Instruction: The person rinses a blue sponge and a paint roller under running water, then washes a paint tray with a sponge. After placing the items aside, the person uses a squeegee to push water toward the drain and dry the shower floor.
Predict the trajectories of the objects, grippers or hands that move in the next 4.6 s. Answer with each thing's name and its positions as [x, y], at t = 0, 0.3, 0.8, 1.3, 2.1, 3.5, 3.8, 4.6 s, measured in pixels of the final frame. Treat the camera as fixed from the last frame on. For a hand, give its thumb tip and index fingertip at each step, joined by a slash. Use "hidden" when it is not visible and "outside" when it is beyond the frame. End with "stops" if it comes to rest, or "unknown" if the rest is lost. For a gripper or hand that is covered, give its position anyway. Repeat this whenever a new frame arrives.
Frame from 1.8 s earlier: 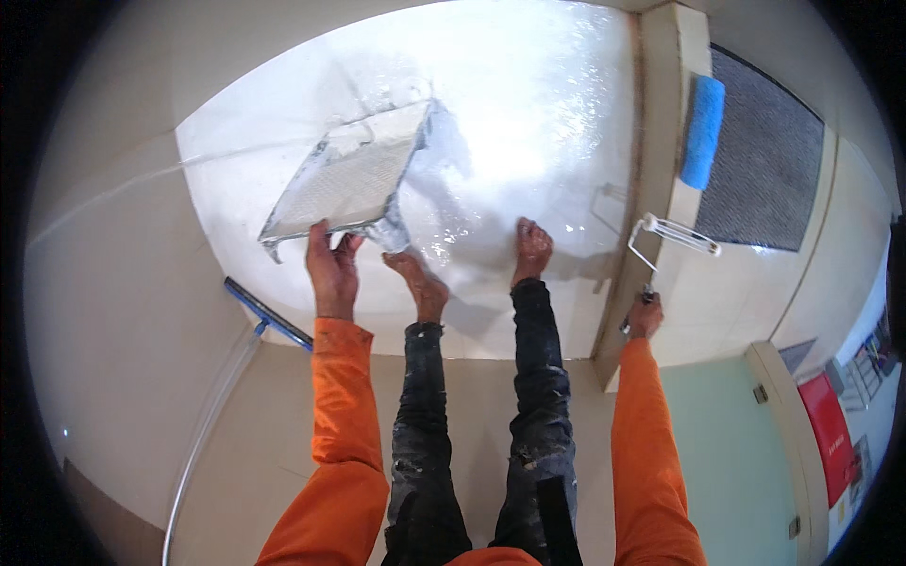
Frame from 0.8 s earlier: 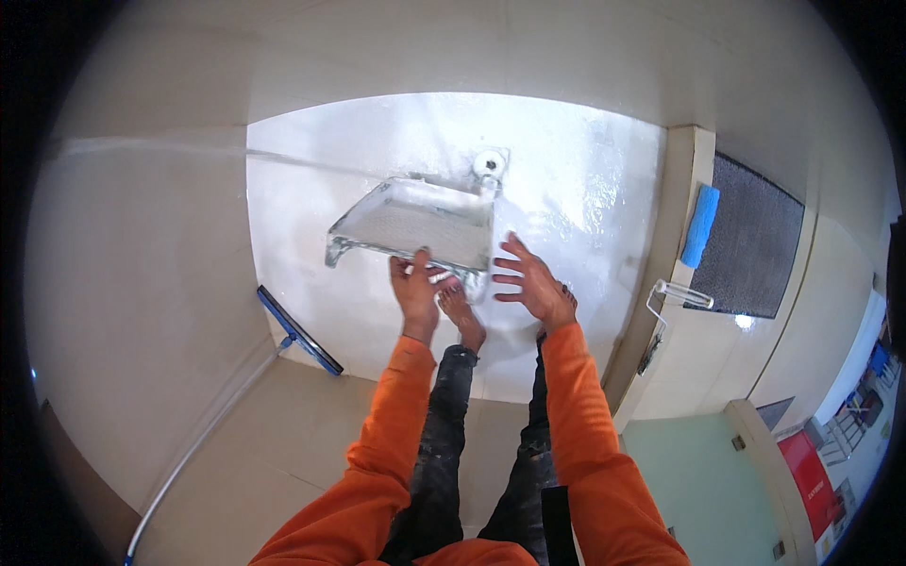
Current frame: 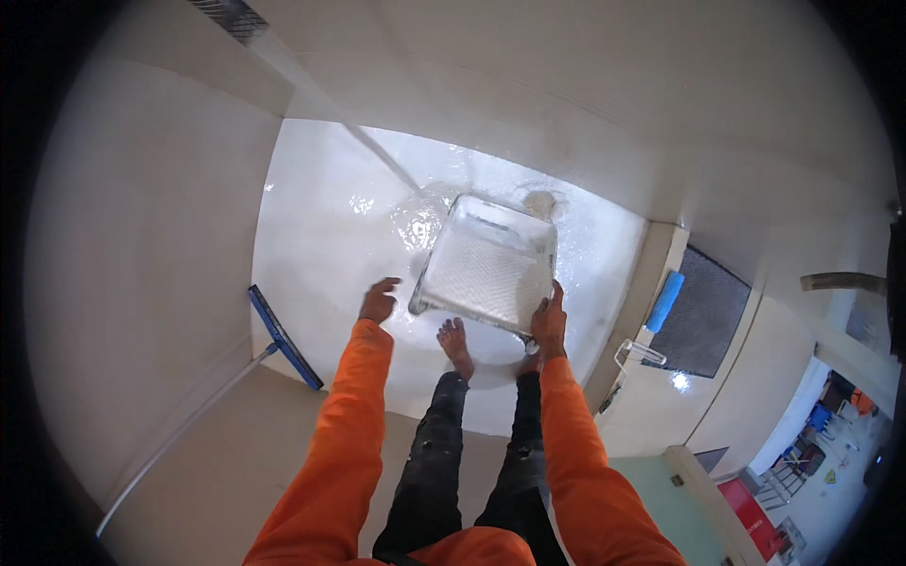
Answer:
white ribbed paint tray: [487, 263] [514, 263] [492, 221] [434, 226] [400, 199] [394, 201] [384, 197] [405, 210]
left hand: [417, 294]/[416, 276] [445, 247]/[459, 263] [419, 229]/[435, 233] [385, 245]/[400, 249] [381, 245]/[394, 250] [359, 261]/[367, 247] [353, 259]/[359, 246] [365, 274]/[377, 259]
right hand: [551, 301]/[562, 284] [565, 303]/[582, 282] [529, 244]/[543, 217] [475, 268]/[485, 250] [453, 220]/[472, 208] [472, 241]/[475, 219] [458, 230]/[458, 206] [427, 204]/[433, 183]

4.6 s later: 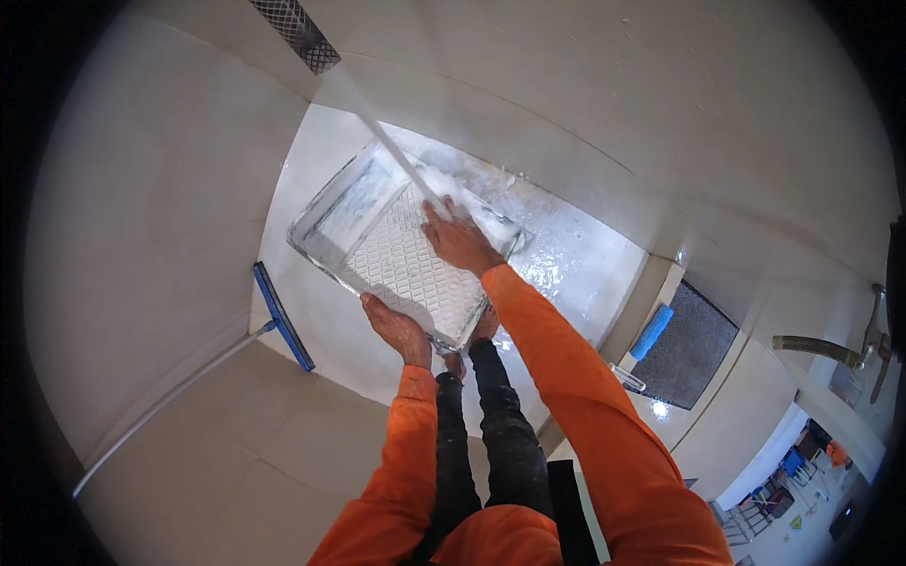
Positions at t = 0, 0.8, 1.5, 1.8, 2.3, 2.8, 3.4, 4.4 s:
white ribbed paint tray: [406, 238] [477, 285] [499, 297] [487, 298] [507, 260] [508, 273] [517, 266] [524, 271]
left hand: [365, 299]/[376, 281] [412, 308]/[420, 300] [438, 301]/[441, 303] [428, 297]/[440, 302] [440, 251]/[450, 259] [447, 250]/[443, 248] [456, 252]/[449, 243] [440, 273]/[435, 269]
right hand: [426, 230]/[432, 208] [454, 253]/[462, 239] [424, 243]/[430, 232] [437, 301]/[433, 290] [554, 304]/[558, 291] [542, 329]/[548, 316] [534, 326]/[551, 315] [528, 324]/[549, 316]

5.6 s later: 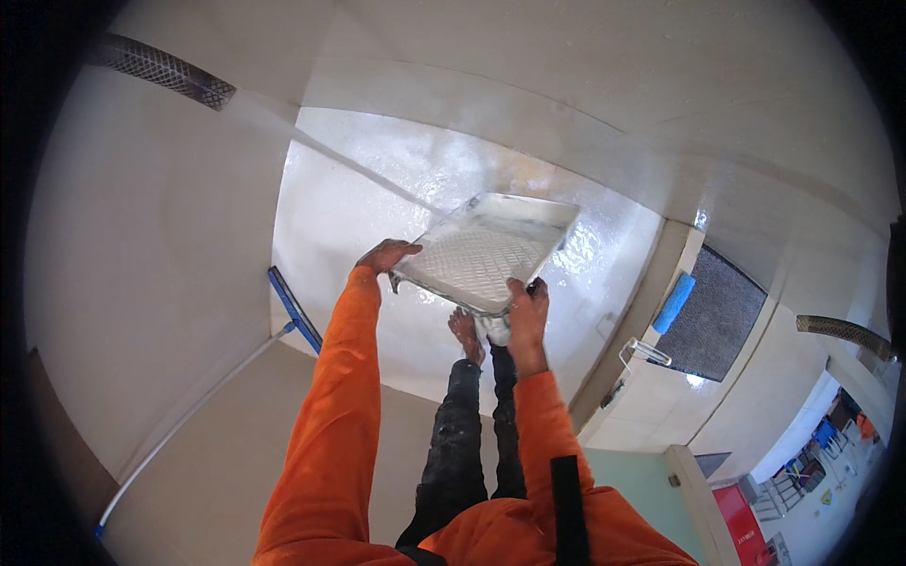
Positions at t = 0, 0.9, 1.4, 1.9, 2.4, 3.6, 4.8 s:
white ribbed paint tray: [488, 250] [379, 243] [359, 268] [357, 267] [370, 260] [381, 231] [541, 286]
left hand: [420, 247]/[416, 251] [365, 311]/[351, 291] [362, 340]/[355, 324] [354, 339]/[347, 324] [368, 327]/[364, 307] [369, 267]/[375, 257] [399, 200]/[410, 206]
right hand: [512, 281]/[520, 276] [430, 254]/[443, 232] [411, 238]/[418, 226] [418, 219]/[427, 207] [403, 247]/[426, 223] [435, 226]/[440, 233] [537, 322]/[564, 320]

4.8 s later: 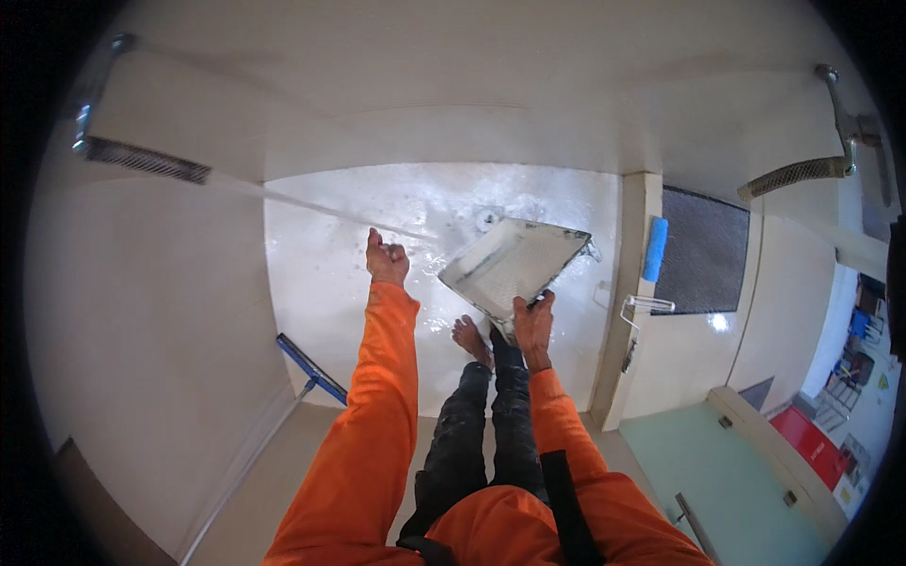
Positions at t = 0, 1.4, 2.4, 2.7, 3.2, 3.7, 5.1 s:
white ribbed paint tray: [512, 266] [496, 320] [371, 309] [373, 308] [370, 319] [367, 318] [247, 358]
left hand: [369, 231]/[380, 234] [219, 299]/[197, 248] [375, 402]/[366, 381] [376, 407]/[367, 383] [372, 413]/[374, 412] [370, 410]/[371, 414] [285, 447]/[254, 459]
right hand: [519, 299]/[545, 292] [663, 350]/[651, 316] [396, 216]/[433, 202] [392, 228]/[428, 205] [395, 229]/[417, 207] [402, 232]/[415, 202] [440, 222]/[439, 209]

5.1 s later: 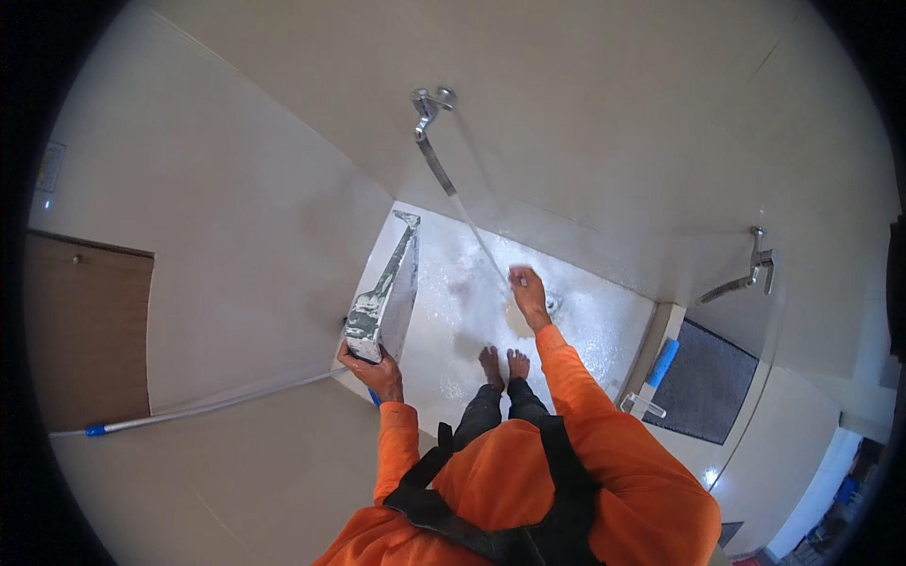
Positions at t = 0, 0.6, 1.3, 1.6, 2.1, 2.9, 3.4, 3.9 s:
white ribbed paint tray: [385, 287] [388, 318] [401, 317] [398, 309] [450, 307] [471, 319] [532, 313] [684, 331]
paint roller frame: [631, 406] [631, 406] [631, 406] [631, 406] [631, 406] [631, 406] [631, 406] [653, 378]
chrome tap with braided hose: [425, 116] [487, 78] [579, 126] stops
left hand: [372, 344]/[348, 341] [371, 352]/[351, 355] [372, 349]/[352, 354] [370, 354]/[349, 360] [389, 358]/[361, 357] [394, 347]/[369, 340] [502, 302]/[483, 284] [659, 301]/[653, 304]
right hand: [508, 274]/[509, 268] [475, 79]/[486, 68] [418, 122]/[435, 116] [564, 141]/[549, 131] [571, 282]/[562, 281] [649, 309]/[631, 293] [629, 386]/[625, 385] [647, 397]/[647, 399]

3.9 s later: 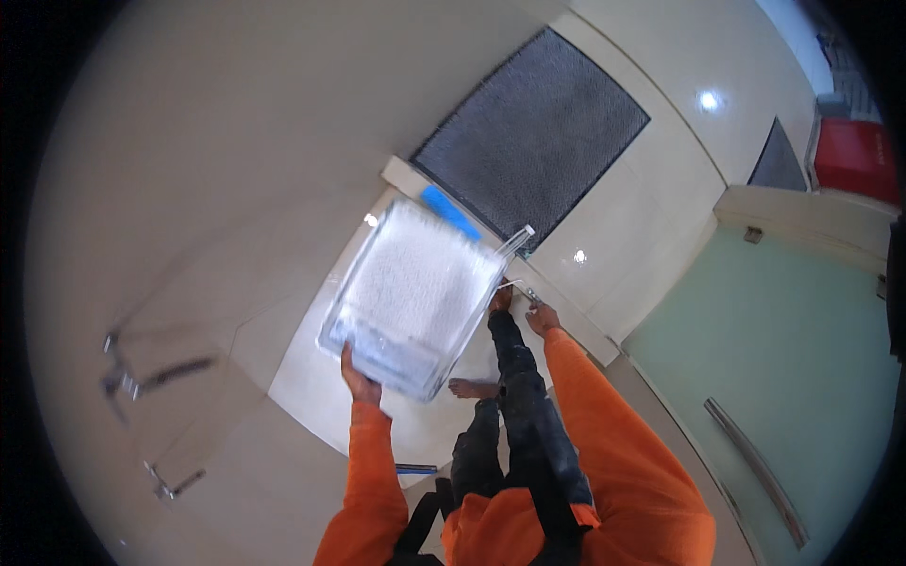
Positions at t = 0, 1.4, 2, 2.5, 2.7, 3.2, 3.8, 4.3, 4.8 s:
white ribbed paint tray: [412, 299] [498, 151] [498, 151] [498, 151] [498, 151] [498, 151] [498, 151] hidden hidden
paint roller frame: [510, 276] [544, 185] [506, 194] [506, 194] [506, 194] [506, 194] hidden hidden hidden
blue roller sponge: [452, 214] [452, 214] [433, 236] [489, 177] [498, 183] [498, 183] [498, 183] hidden hidden
long-handled blue squeegee: [411, 468] [411, 468] [411, 468] [411, 468] [411, 468] [411, 468] [411, 468] [411, 468] outside
left hand: [347, 345]/[359, 333] [445, 194]/[434, 190] [438, 238]/[414, 237] [490, 194]/[489, 170] [484, 310]/[476, 304] [402, 529]/[411, 531] [425, 552]/[433, 546] outside outside
right hand: [523, 315]/[529, 309] [527, 233]/[532, 225] [525, 238]/[534, 223] [547, 341]/[554, 333] [552, 378]/[552, 390] [553, 332]/[562, 342] [427, 422]/[427, 413] [332, 527]/[335, 519] outside

